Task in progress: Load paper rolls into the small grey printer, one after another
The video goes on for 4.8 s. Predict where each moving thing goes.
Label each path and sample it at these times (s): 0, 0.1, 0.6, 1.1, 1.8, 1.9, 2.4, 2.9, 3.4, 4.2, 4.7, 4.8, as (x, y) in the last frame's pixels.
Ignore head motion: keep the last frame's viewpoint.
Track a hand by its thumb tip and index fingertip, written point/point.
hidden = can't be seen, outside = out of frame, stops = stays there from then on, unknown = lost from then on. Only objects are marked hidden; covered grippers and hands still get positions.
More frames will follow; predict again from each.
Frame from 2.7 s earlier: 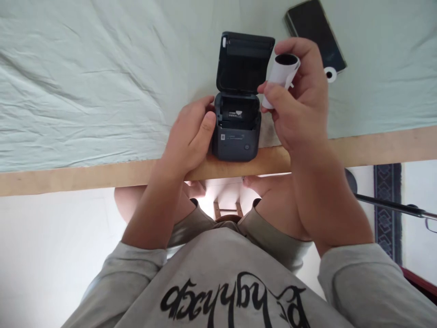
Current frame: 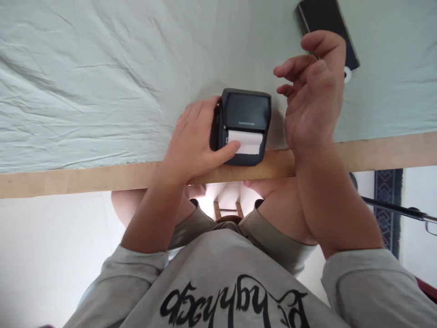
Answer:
thin paper roll with wide black core: (244, 142) (244, 142) (244, 142) (244, 142) (244, 142) (244, 142) (244, 142) (244, 142) (244, 142) (244, 121) (355, 61) (353, 64)
left hand: (237, 144)/(232, 104) (237, 144)/(232, 104) (228, 116)/(227, 102) (227, 119)/(226, 100) (240, 169)/(222, 111) (239, 169)/(222, 112) (236, 167)/(224, 117) (244, 166)/(221, 112) (241, 165)/(223, 113) stops
right hand: (307, 72)/(297, 46) (298, 78)/(292, 53) (238, 126)/(242, 95) (239, 127)/(237, 99) (269, 128)/(259, 96) (269, 131)/(260, 93) (267, 132)/(265, 86) (263, 123)/(266, 76) (262, 104)/(268, 81) (249, 126)/(238, 107) (361, 47)/(297, 36) (362, 51)/(314, 43)

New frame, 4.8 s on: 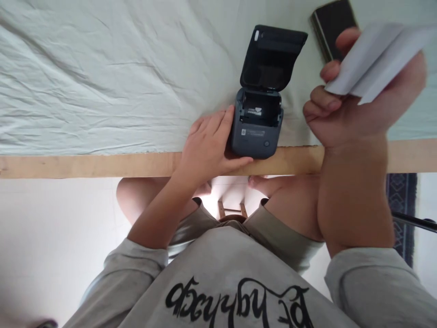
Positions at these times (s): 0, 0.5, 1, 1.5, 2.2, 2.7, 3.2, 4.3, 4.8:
thin paper roll with wide black core: (372, 60) (316, 100) (299, 96) stops
thicker paper roll with narrow core: (350, 83) (350, 83) (346, 84) (343, 85) (333, 88) (370, 59) (266, 94) (261, 118) (261, 132)
left hand: (253, 159)/(238, 110) (252, 158)/(236, 108) (251, 157)/(235, 109) (251, 158)/(236, 108) (252, 159)/(239, 108) (251, 158)/(238, 106) (253, 158)/(235, 107) (251, 135)/(242, 109) (249, 134)/(241, 110)
right hand: (381, 48)/(334, 42) (289, 99)/(314, 114) (304, 108)/(318, 69) (328, 100)/(353, 66) (318, 103)/(334, 62) (364, 78)/(387, 30) (267, 95)/(257, 94) (257, 131)/(257, 138) (291, 89)/(306, 40)

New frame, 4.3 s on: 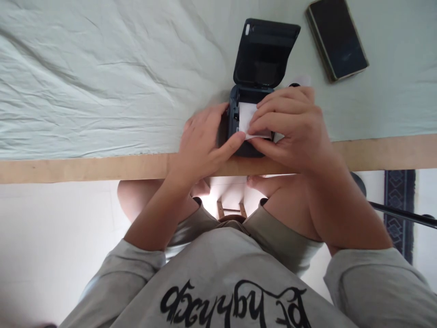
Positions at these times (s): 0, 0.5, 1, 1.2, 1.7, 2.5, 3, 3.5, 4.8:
thicker paper roll with narrow core: (254, 117) (256, 131) stops
left hand: (244, 135)/(235, 109) (243, 133)/(234, 109) (244, 134)/(234, 110) (244, 134)/(236, 103) (249, 140)/(247, 104) (247, 137)/(247, 106) (247, 135)/(246, 106) (241, 141)/(238, 107) (241, 138)/(237, 105)
right hand: (250, 130)/(251, 137) (283, 87)/(295, 36) (339, 54)/(315, 83) (282, 99)/(290, 139) (263, 99)/(278, 138) (259, 114)/(284, 138) (259, 114)/(284, 138) (266, 110)/(280, 143) (271, 114)/(297, 117)

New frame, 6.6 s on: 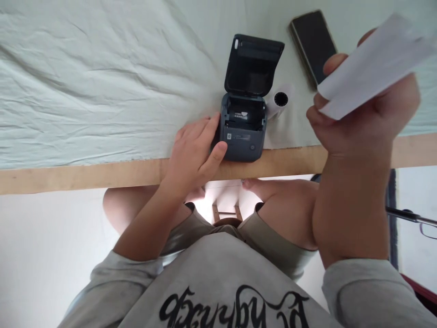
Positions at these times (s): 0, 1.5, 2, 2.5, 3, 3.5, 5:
thin paper roll with wide black core: (277, 105) (277, 105) (284, 98) (255, 97) (251, 101) (245, 115) (245, 138)
thicker paper roll with narrow core: (369, 68) (328, 97) stops
right hand: (347, 67)/(328, 81) (275, 116)/(283, 69) (271, 110)/(289, 93) (256, 108)/(251, 74) (251, 110)/(247, 103) (249, 117)/(252, 122) (274, 99)/(271, 83)

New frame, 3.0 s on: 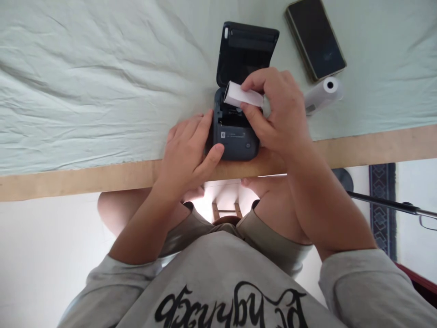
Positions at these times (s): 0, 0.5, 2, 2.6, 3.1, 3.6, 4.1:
thin paper roll with wide black core: (244, 97) (238, 112) (240, 137) stops
left hand: (222, 144)/(217, 113) (222, 143)/(217, 114) (227, 144)/(216, 114) (229, 145)/(226, 116) (225, 147)/(212, 111) (234, 163)/(213, 111) (235, 164)/(217, 113)
right hand: (244, 107)/(241, 99) (243, 115)/(246, 120) (268, 95)/(265, 77) (239, 117)/(243, 94) (248, 112)/(247, 90) (262, 123)/(254, 90) (262, 134)/(258, 87)

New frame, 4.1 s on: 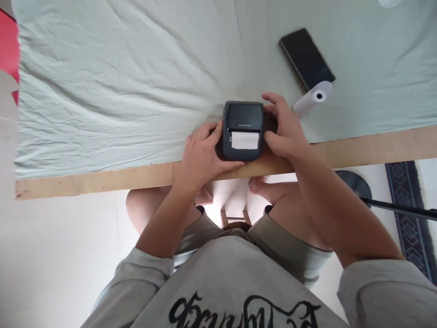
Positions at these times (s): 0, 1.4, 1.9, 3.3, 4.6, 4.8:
thin paper roll with wide black core: (244, 139) (243, 127) (318, 70) (279, 105) stops
thicker paper roll with narrow core: (311, 100) (311, 100) hidden (305, 99) (355, 92) (343, 91)
left hand: (241, 165)/(225, 123) (234, 146)/(222, 121) (225, 140)/(226, 120) (229, 142)/(222, 120) stops
right hand: (264, 138)/(258, 101) (247, 128)/(238, 116) (301, 83)/(287, 71) (299, 110)/(300, 92) (358, 84)/(353, 74) (329, 93)/(354, 59)

